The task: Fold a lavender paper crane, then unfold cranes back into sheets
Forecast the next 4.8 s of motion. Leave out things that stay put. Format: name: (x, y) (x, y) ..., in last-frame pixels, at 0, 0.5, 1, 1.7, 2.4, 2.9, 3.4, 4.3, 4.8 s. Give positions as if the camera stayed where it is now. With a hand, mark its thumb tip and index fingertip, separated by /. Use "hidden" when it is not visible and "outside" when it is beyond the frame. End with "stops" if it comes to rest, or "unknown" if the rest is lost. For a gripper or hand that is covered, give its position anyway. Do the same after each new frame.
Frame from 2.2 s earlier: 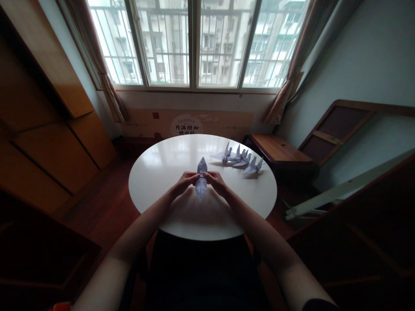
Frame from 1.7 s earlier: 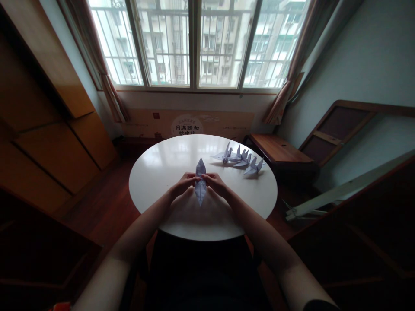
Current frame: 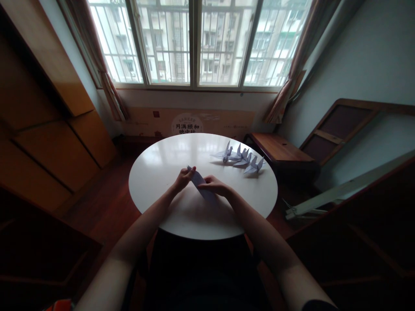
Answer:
partly folded lavender paper crane: (202, 184) (201, 184) (204, 184) (198, 173) (200, 179) (201, 174) (200, 166) (200, 169) (201, 171)
left hand: (197, 167)/(192, 178) (194, 165)/(191, 176) (192, 163)/(189, 171) (203, 176)/(201, 180) (197, 170)/(194, 167) (199, 174)/(200, 170) (201, 173)/(200, 175) (200, 171)/(199, 169) (200, 172)/(198, 175)
right hand: (198, 187)/(202, 189) (198, 181)/(201, 188) (200, 179)/(202, 185) (195, 184)/(195, 187) (205, 175)/(201, 171) (205, 172)/(204, 168) (204, 171)/(204, 172) (202, 173)/(205, 172) (204, 170)/(204, 172)

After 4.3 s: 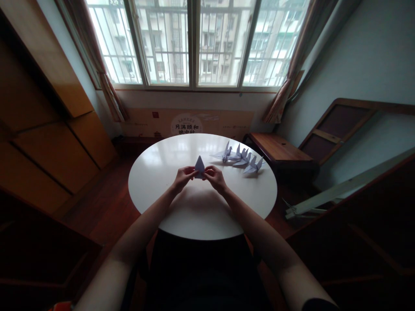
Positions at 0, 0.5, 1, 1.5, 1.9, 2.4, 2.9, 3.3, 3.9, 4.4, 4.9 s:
partly folded lavender paper crane: (200, 169) (200, 171) (200, 171) (199, 173) (199, 173) (198, 175) (197, 178) stops
left hand: (199, 172)/(198, 169) (200, 173)/(198, 175) (200, 172)/(201, 174) (197, 170)/(196, 162) (198, 170)/(196, 164) (198, 171)/(196, 167) (198, 171)/(195, 170) (196, 170)/(194, 169) (196, 170)/(191, 172) (195, 169)/(189, 171) (193, 167)/(188, 163)
right hand: (202, 174)/(205, 172) (203, 170)/(204, 172) (203, 172)/(202, 170) (201, 174)/(200, 165) (201, 174)/(200, 165) (201, 175)/(199, 166) (200, 177)/(198, 169) (200, 178)/(197, 170) (199, 179)/(196, 172) (197, 179)/(202, 188) (197, 178)/(202, 188)

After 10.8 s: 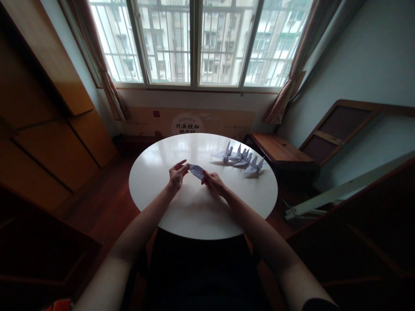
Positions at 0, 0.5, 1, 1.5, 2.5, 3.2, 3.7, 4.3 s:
left hand: (189, 164)/(186, 160) (191, 165)/(187, 161) (190, 166)/(187, 163) (190, 165)/(186, 163) (191, 165)/(187, 161) (193, 167)/(190, 161) (203, 176)/(201, 181) (202, 175)/(199, 182)
right hand: (202, 171)/(202, 185) (198, 178)/(201, 187) (203, 171)/(203, 184) (204, 168)/(203, 183) (204, 170)/(204, 182) (200, 177)/(206, 185) (204, 171)/(207, 180) (202, 174)/(203, 183)

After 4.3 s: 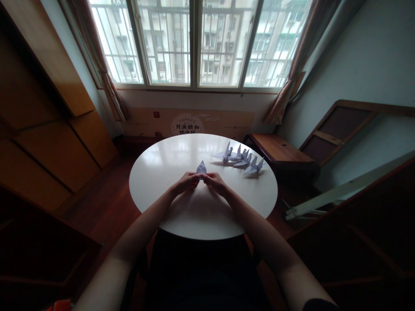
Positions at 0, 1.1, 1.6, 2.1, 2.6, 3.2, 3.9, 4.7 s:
left hand: (202, 175)/(199, 182) (200, 173)/(201, 174) (201, 173)/(199, 174) (201, 173)/(200, 170) (200, 174)/(199, 171) stops
right hand: (202, 175)/(204, 183) (202, 173)/(204, 178) (202, 172)/(202, 172) (202, 174)/(203, 171) (204, 173)/(204, 172) (202, 174)/(202, 173) (204, 174)/(205, 172) (205, 172)/(206, 173)

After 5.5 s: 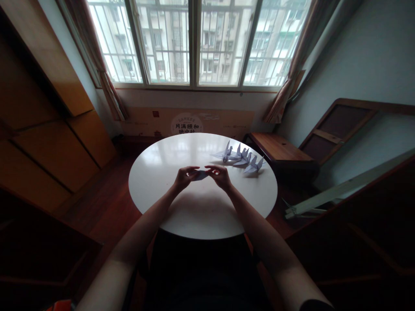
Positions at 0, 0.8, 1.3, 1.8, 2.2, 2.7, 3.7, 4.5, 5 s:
left hand: (201, 174)/(200, 169) (201, 173)/(198, 172) (202, 175)/(200, 173) (203, 175)/(202, 174) (201, 171)/(199, 166) (202, 173)/(201, 172) (202, 175)/(200, 173) (196, 169)/(192, 161) (196, 169)/(191, 161)
right hand: (205, 171)/(205, 168) (203, 171)/(207, 169) (201, 174)/(201, 172) (203, 172)/(203, 172) (201, 173)/(201, 172) (201, 173)/(202, 173) (202, 173)/(202, 173) (198, 176)/(199, 178) (196, 181)/(198, 183)

